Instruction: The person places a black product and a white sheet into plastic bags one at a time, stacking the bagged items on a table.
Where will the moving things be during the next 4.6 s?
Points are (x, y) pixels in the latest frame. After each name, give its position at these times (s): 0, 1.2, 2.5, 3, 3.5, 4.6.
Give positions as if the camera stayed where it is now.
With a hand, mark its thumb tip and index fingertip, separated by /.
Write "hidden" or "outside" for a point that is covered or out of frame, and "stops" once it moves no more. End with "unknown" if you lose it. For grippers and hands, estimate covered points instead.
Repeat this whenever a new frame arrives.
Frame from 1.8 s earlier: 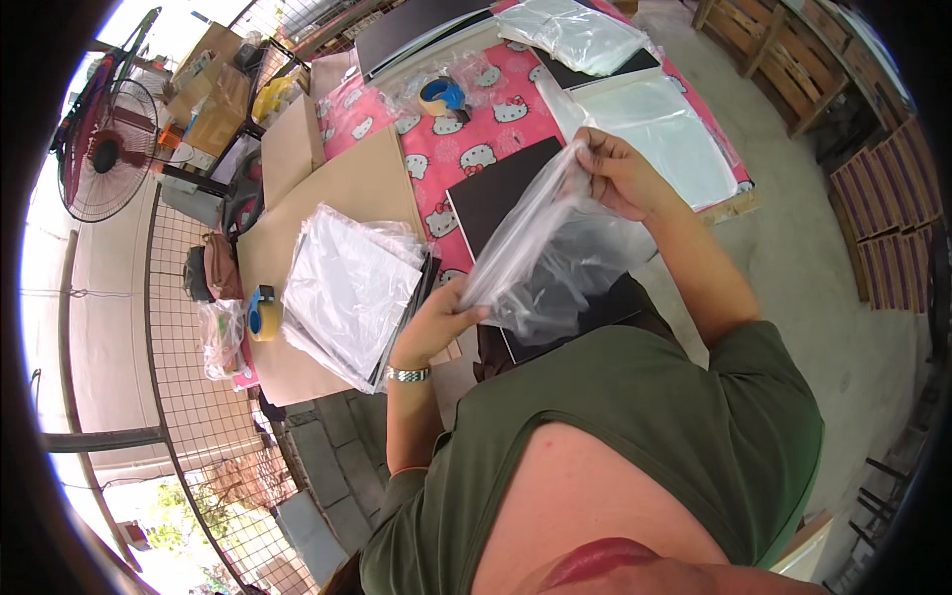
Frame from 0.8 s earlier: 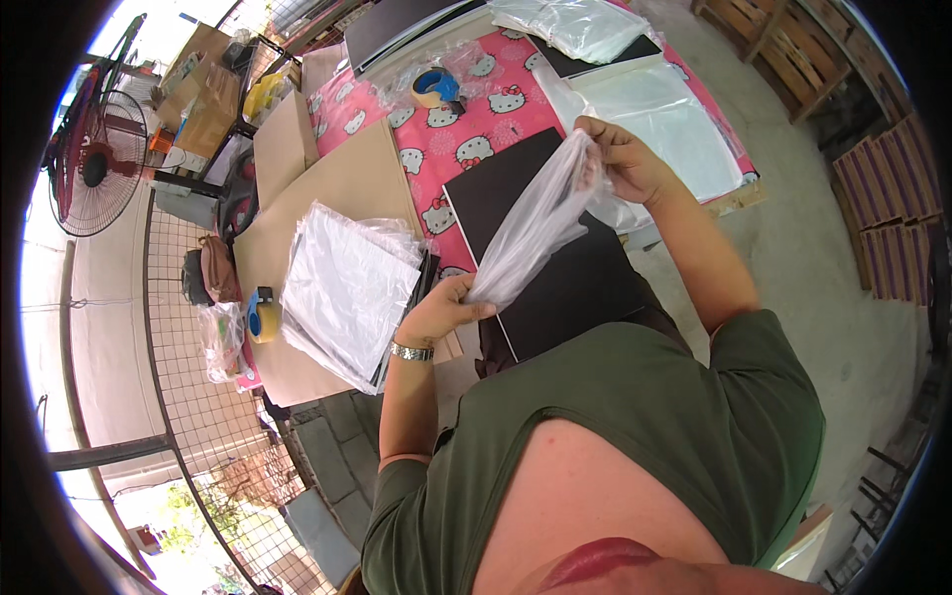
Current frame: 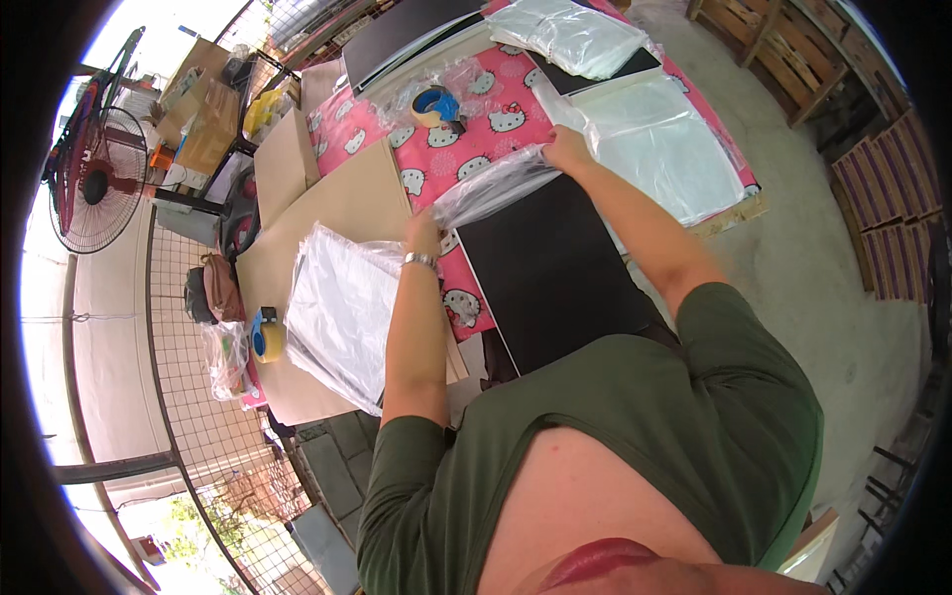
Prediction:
clear plastic bag: (495, 186) (497, 280) (347, 318) stops
black and white board: (544, 268) (502, 285) (349, 312) (346, 325) stops
clear plastic bag: hidden hidden hidden (670, 166) (601, 262) (508, 315)
left hand: (435, 213)/(437, 207) (401, 321)/(416, 314) (365, 381)/(365, 381) (418, 309)/(408, 300) (580, 265)/(579, 249) (401, 287)/(443, 269)
right hand: (549, 139)/(551, 136) (627, 257)/(605, 231) (522, 229)/(516, 221) (639, 213)/(640, 208) (585, 229)/(591, 217) (587, 261)/(582, 263)

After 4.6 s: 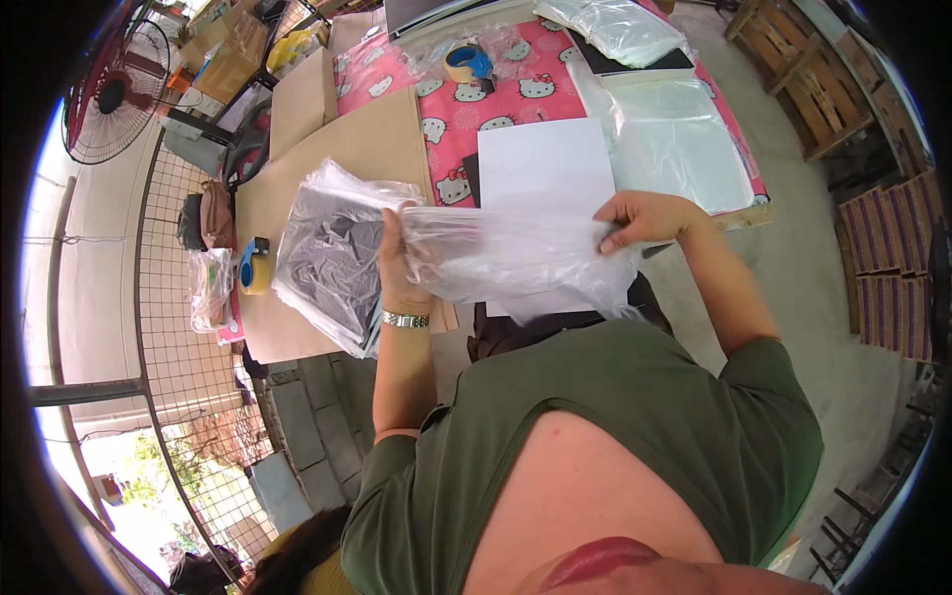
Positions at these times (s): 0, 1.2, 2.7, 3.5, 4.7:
clear plastic bag: (518, 260) (542, 124) (580, 339) (321, 259) (341, 258)
black and white board: (550, 201) (551, 218) (583, 337) (327, 259) (345, 261)
left hand: (415, 213)/(459, 205) (476, 124)/(473, 138) (497, 276)/(496, 257) (344, 322)/(350, 336) (632, 203)/(628, 178)
right hand: (605, 221)/(599, 224) (597, 109)/(601, 109) (634, 247)/(622, 230) (379, 217)/(381, 216) (624, 178)/(625, 176)

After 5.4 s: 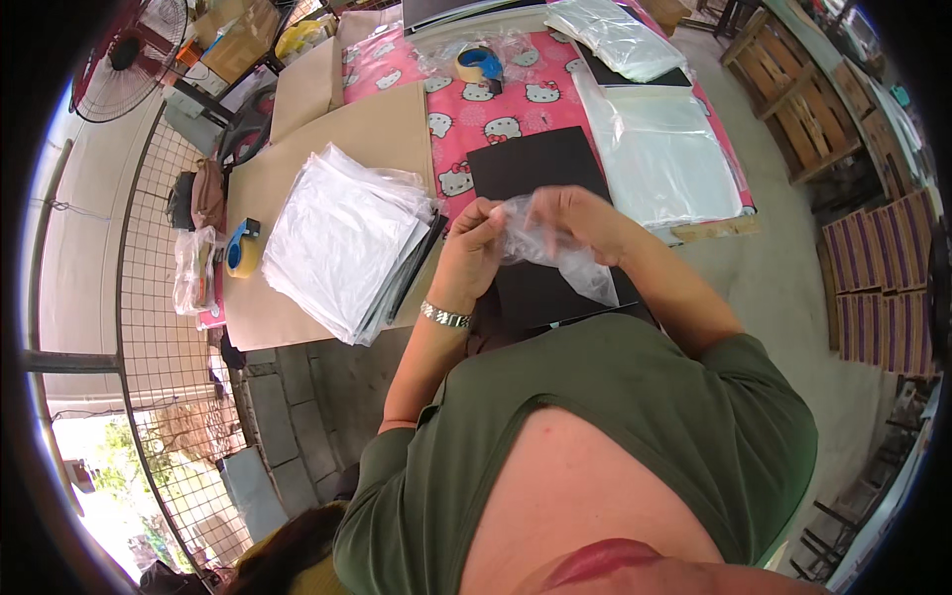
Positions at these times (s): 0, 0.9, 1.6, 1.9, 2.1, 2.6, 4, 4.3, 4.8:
clear plastic bag: (550, 245) (534, 210) (558, 208) (490, 235) (547, 191) (526, 151) (538, 152) (569, 306) (582, 321)
black and white board: (547, 223) (547, 223) (547, 223) (547, 223) (547, 223) (553, 232) (539, 151) (569, 305) (581, 320)
left hand: (499, 209)/(501, 215) (447, 213)/(474, 202) (478, 222)/(480, 212) (423, 195)/(447, 192) (450, 230)/(467, 220) (461, 158)/(464, 162) (457, 191)/(458, 192) (476, 238)/(484, 243) (470, 347)/(461, 286)
right hand: (542, 228)/(534, 228) (614, 143)/(612, 148) (611, 112)/(601, 116) (586, 162)/(585, 168) (605, 115)/(595, 112) (579, 133)/(579, 129) (617, 168)/(611, 160) (621, 228)/(610, 227) (668, 269)/(653, 246)

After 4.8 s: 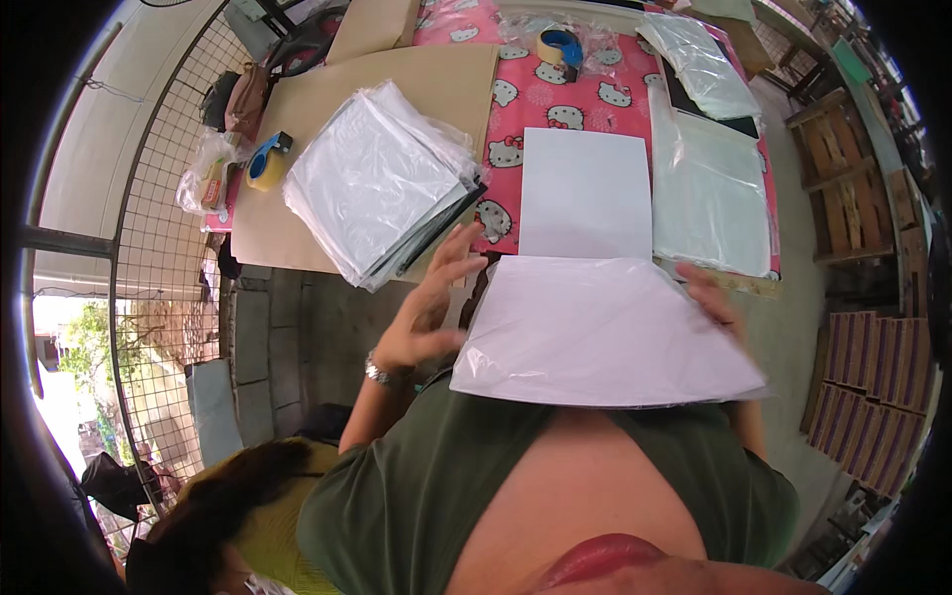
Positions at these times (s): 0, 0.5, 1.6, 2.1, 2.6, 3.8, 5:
clear plastic bag: (595, 330) (604, 193) (570, 148) (570, 239) (496, 180) (364, 173) (366, 184)
black and white board: (595, 330) (607, 190) (572, 145) (570, 239) (495, 180) (364, 173) (366, 184)
left hand: (482, 326)/(491, 261) (459, 166)/(437, 123) (502, 164)/(497, 148) (516, 302)/(516, 292) (435, 265)/(437, 256) (433, 209)/(401, 179) (539, 212)/(545, 206)
right hand: (692, 308)/(685, 281) (723, 192)/(723, 179) (645, 200)/(658, 183) (637, 315)/(637, 310) (589, 263)/(595, 271) (486, 166)/(475, 153) (691, 207)/(692, 208)

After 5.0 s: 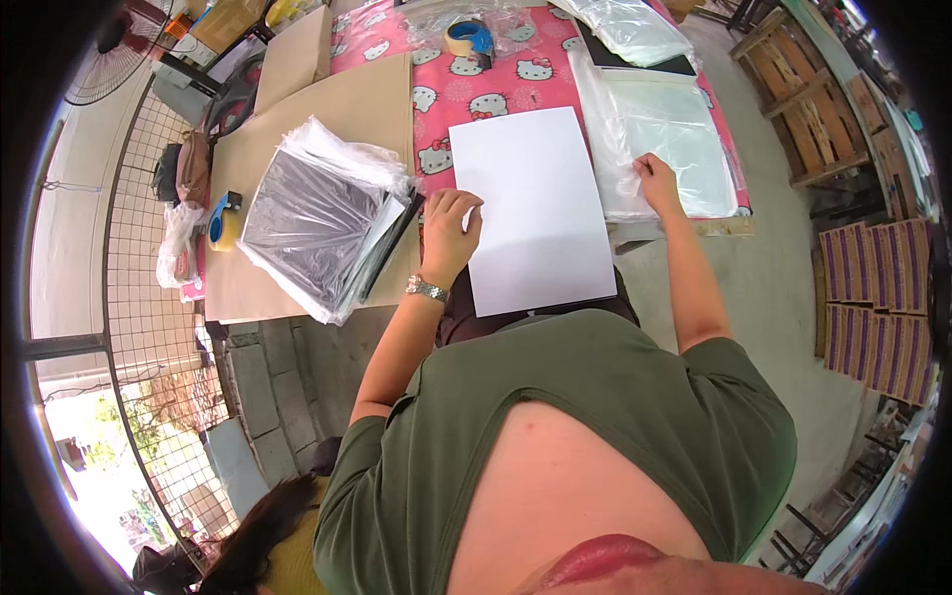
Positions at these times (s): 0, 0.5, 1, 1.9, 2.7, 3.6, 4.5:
clear plastic bag: (657, 146) (660, 148) (662, 148) (556, 214) (578, 225) (515, 138) (486, 38)
black and white board: (533, 208) (533, 208) (533, 208) (533, 208) (533, 208) (533, 212) (495, 123)
left hand: (475, 212)/(478, 204) (553, 225)/(557, 221) (528, 236)/(530, 231) (511, 207)/(504, 206) (469, 267)/(480, 245) (445, 143)/(450, 145) (343, 56)/(357, 66)
right hand: (637, 164)/(639, 164) (633, 184)/(641, 185) (651, 176)/(654, 175) (538, 166)/(545, 176) (619, 141)/(599, 141) (583, 119)/(576, 112) (606, 0)/(592, 2)

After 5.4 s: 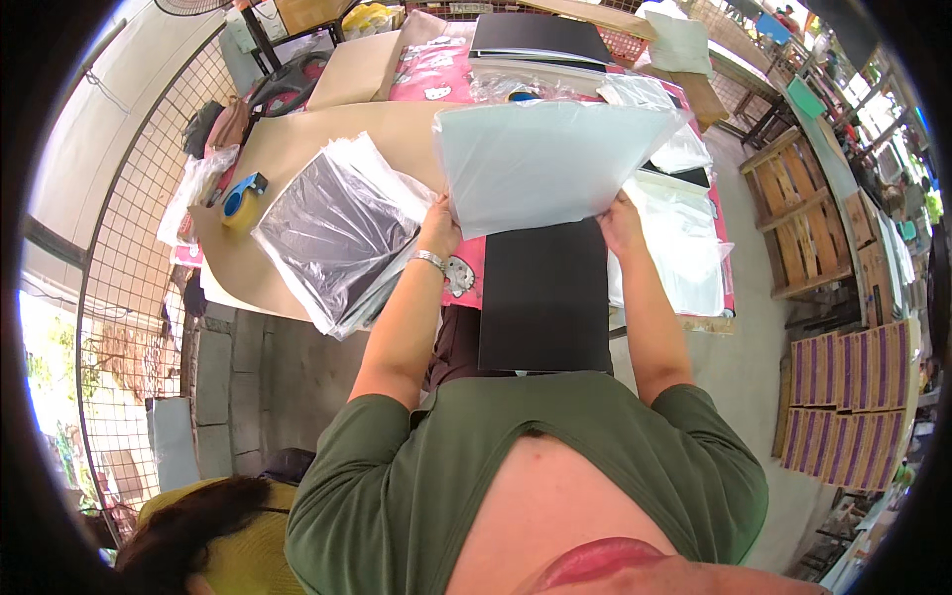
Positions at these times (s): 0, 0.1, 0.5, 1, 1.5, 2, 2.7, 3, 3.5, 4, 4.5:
clear plastic bag: (543, 164) (544, 168) (573, 283) (571, 376) (579, 249) (326, 209) (340, 230) stops
black and white board: (543, 164) (544, 168) (573, 283) (572, 376) (578, 245) (326, 209) (340, 230) stops
clear plastic bag: hidden hidden hidden hidden hidden hidden (660, 241) (655, 240) (656, 243) (587, 300) (515, 290)
left hand: (451, 190)/(459, 186) (460, 200)/(464, 198) (452, 282)/(455, 283) (456, 315)/(457, 306) (484, 315)/(483, 310) (325, 287)/(318, 293) (324, 299)/(300, 297) (357, 279)/(331, 265) (420, 278)/(417, 264) (577, 308)/(584, 283) (489, 274)/(495, 249)
right hand: (605, 193)/(601, 184) (596, 209)/(592, 200) (619, 290)/(608, 284) (618, 307)/(615, 291) (590, 301)/(593, 291) (406, 202)/(405, 185) (703, 235)/(714, 225) (684, 223)/(693, 211) (690, 210)/(691, 214) (605, 299)/(588, 251) (570, 301)/(541, 236)

